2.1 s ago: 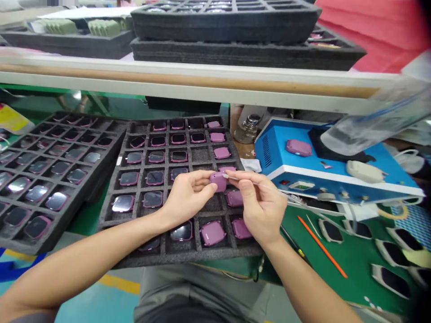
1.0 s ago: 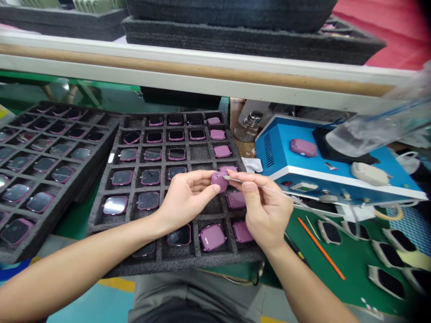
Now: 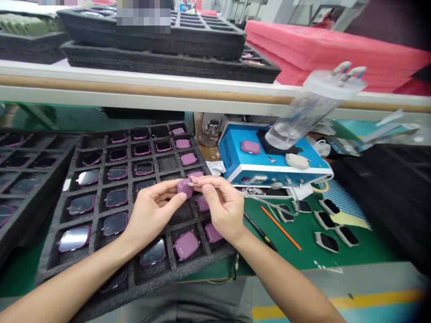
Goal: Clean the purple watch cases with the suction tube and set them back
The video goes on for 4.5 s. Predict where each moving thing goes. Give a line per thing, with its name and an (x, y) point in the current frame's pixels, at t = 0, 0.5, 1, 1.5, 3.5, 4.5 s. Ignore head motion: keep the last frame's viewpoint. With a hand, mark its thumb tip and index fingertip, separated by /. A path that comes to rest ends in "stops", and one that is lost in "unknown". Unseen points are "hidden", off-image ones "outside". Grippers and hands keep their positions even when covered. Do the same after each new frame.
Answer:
purple watch case: (185, 188) (185, 187) (184, 187) (184, 188) (180, 211) (180, 211)
purple watch case: (163, 146) (163, 146) (163, 146) (163, 146) (164, 148) (188, 187)
left hand: (191, 194)/(188, 182) (192, 194)/(188, 181) (192, 194)/(188, 181) (192, 195)/(188, 182) (165, 156)/(167, 153) (192, 196)/(189, 182)
right hand: (204, 187)/(197, 184) (204, 187)/(196, 183) (204, 187)/(196, 183) (203, 187)/(196, 184) (214, 183)/(205, 182) (207, 189)/(199, 186)

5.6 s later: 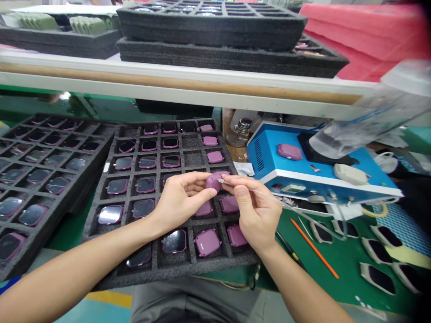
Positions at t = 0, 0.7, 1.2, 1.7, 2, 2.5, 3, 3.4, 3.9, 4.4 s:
suction tube with metal tip: (228, 182) (232, 179) (233, 178) (232, 178) (232, 178) (231, 179) (232, 179) (235, 184) (243, 176) (241, 191)
purple watch case: (214, 182) (216, 178) (216, 177) (215, 177) (215, 177) (215, 178) (214, 178) (203, 175) (199, 175) (199, 175)
left hand: (222, 192)/(217, 176) (224, 190)/(218, 174) (223, 190)/(217, 174) (224, 190)/(218, 174) (224, 190)/(217, 174) (223, 190)/(216, 175) (224, 189)/(216, 174) (204, 176)/(202, 162) (194, 130)/(196, 126) (190, 129)/(194, 125)
right hand: (237, 187)/(229, 183) (239, 183)/(232, 178) (238, 183)/(231, 178) (239, 183)/(230, 178) (238, 182)/(231, 177) (239, 182)/(230, 178) (239, 181)/(229, 178) (246, 184)/(235, 180) (251, 177)/(241, 173) (260, 182)/(248, 181)

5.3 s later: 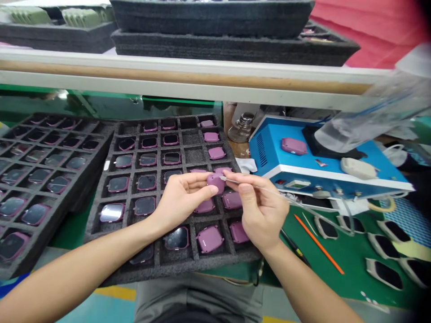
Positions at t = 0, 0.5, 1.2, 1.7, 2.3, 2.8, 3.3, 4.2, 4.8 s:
purple watch case: (216, 183) (214, 183) (215, 182) (219, 177) (217, 178) (217, 178) (216, 178) (195, 155) (195, 155)
purple watch case: (176, 239) (176, 239) (176, 239) (176, 239) (176, 239) (176, 239) (176, 239) (176, 239) (209, 180)
left hand: (224, 189)/(219, 178) (223, 190)/(221, 177) (223, 190)/(220, 176) (224, 189)/(218, 172) (223, 192)/(219, 172) (224, 190)/(220, 174) (223, 187)/(218, 172) (187, 211)/(191, 201) (215, 182)/(210, 174)

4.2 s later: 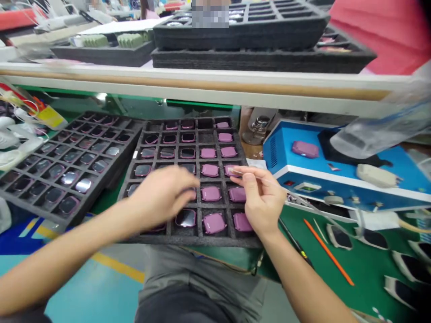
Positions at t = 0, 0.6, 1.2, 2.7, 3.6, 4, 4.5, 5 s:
purple watch case: (186, 218) (218, 172) (222, 172) (222, 171) (223, 168) stops
left hand: (196, 194)/(200, 188) (223, 171)/(219, 167) (226, 176)/(224, 169) (226, 177)/(225, 168) stops

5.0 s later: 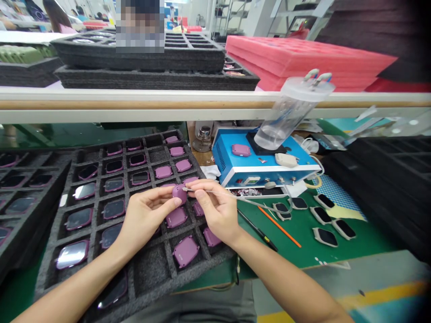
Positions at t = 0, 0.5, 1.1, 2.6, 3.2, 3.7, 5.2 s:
purple watch case: (180, 193) (178, 195) (158, 158) stops
purple watch case: hidden hidden (141, 237) (177, 198) (176, 198) (181, 192) (180, 192)
left hand: (185, 200)/(181, 189) (186, 201)/(181, 190) (155, 151)/(161, 149) (184, 200)/(187, 189) (184, 200)/(187, 189) (185, 197)/(184, 186) (186, 196)/(182, 186)

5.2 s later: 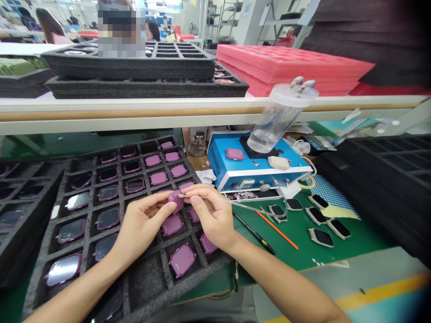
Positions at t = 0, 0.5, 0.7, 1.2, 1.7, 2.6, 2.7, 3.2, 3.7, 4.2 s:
suction tube with metal tip: (187, 196) (187, 197) (187, 196) (192, 202) (190, 204) (191, 209) (189, 208) (185, 208) stops
purple watch case: (176, 200) (176, 201) (175, 201) (153, 187) (149, 153) stops
purple watch case: (135, 211) (135, 211) (135, 211) (135, 211) (135, 211) (166, 213) (174, 217) (171, 215) stops
left hand: (181, 204)/(178, 193) (180, 205)/(177, 194) (179, 204)/(177, 193) (152, 180)/(160, 174) (133, 152)/(136, 144) (163, 213)/(169, 203) (175, 216)/(179, 206) (176, 216)/(179, 203) stops
right hand: (193, 198)/(185, 197) (193, 198)/(185, 197) (192, 199)/(185, 198) (203, 200)/(195, 200) (195, 203)/(188, 203) (199, 208)/(191, 208) (197, 209)/(190, 208) (195, 209)/(186, 208) stops

